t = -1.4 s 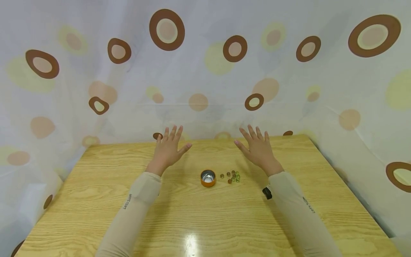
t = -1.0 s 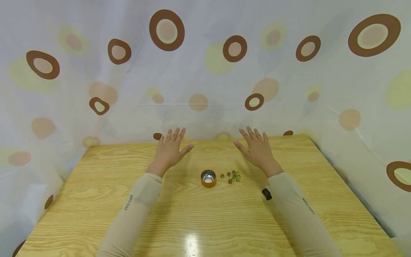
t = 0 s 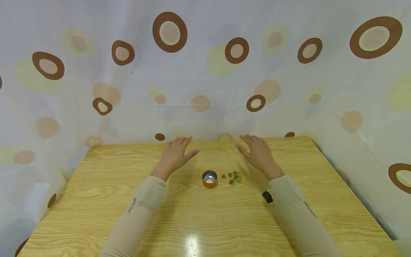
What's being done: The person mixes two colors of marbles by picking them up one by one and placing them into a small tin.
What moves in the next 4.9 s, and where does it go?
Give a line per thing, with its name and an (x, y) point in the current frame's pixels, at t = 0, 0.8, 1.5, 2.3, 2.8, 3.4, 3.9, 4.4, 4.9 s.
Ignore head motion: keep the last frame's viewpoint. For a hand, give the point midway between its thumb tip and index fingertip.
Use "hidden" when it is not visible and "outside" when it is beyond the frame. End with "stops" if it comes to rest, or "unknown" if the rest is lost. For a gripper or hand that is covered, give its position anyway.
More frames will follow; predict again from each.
left hand: (201, 143) (205, 152) (212, 166) (215, 176) stops
right hand: (242, 141) (241, 146) (242, 147) (241, 148) (239, 149) (238, 151) (232, 157) (229, 164) (227, 172)

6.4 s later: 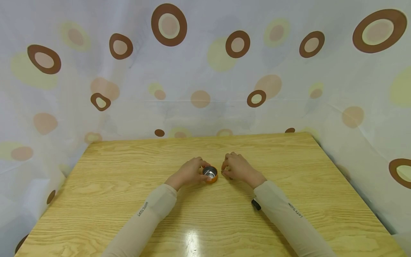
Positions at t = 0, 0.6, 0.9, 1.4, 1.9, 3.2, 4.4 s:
greenish-brown glass marble: (222, 171) (222, 170) (221, 169) (219, 167) (217, 167) (213, 169) (212, 171)
right hand: (226, 171) (226, 169) (225, 169) (223, 167) (221, 166) (217, 170) (216, 171)

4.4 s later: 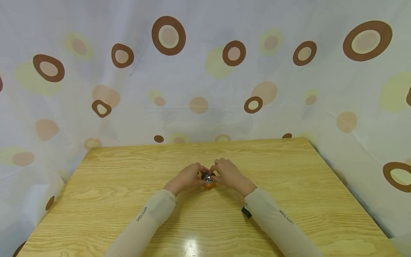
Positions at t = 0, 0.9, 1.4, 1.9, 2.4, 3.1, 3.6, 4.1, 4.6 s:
right hand: (214, 175) (222, 171) (227, 172) (231, 176) (232, 180) (233, 182) (232, 182) (231, 180) (230, 179)

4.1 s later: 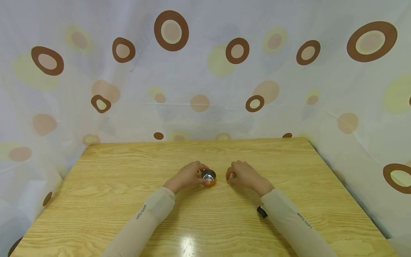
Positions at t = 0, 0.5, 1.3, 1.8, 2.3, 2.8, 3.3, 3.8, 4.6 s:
amber glass marble: (227, 180) (226, 178) (225, 175) (224, 174) (223, 173) (221, 173) (218, 172) (216, 173) (212, 172)
right hand: (232, 179) (231, 177) (229, 174) (228, 173) (227, 172) (226, 172) (223, 172) (221, 172) (217, 171)

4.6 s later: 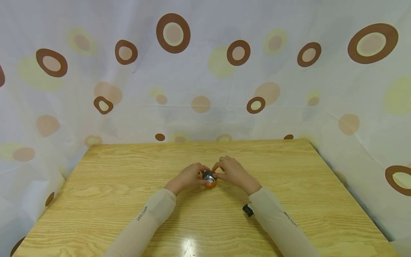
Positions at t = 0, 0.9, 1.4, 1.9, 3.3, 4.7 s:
right hand: (218, 172) (224, 167) (229, 168) (232, 170) (232, 175) (230, 169)

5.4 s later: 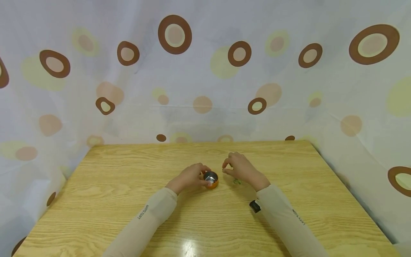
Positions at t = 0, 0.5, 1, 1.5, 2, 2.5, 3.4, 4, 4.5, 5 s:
amber glass marble: (223, 169) (220, 170) (217, 171) (214, 172) (212, 173) (211, 173) hidden hidden hidden hidden
right hand: (227, 169) (224, 170) (222, 171) (219, 172) (216, 173) (215, 172) (226, 169) (231, 169) (237, 170) (237, 171)

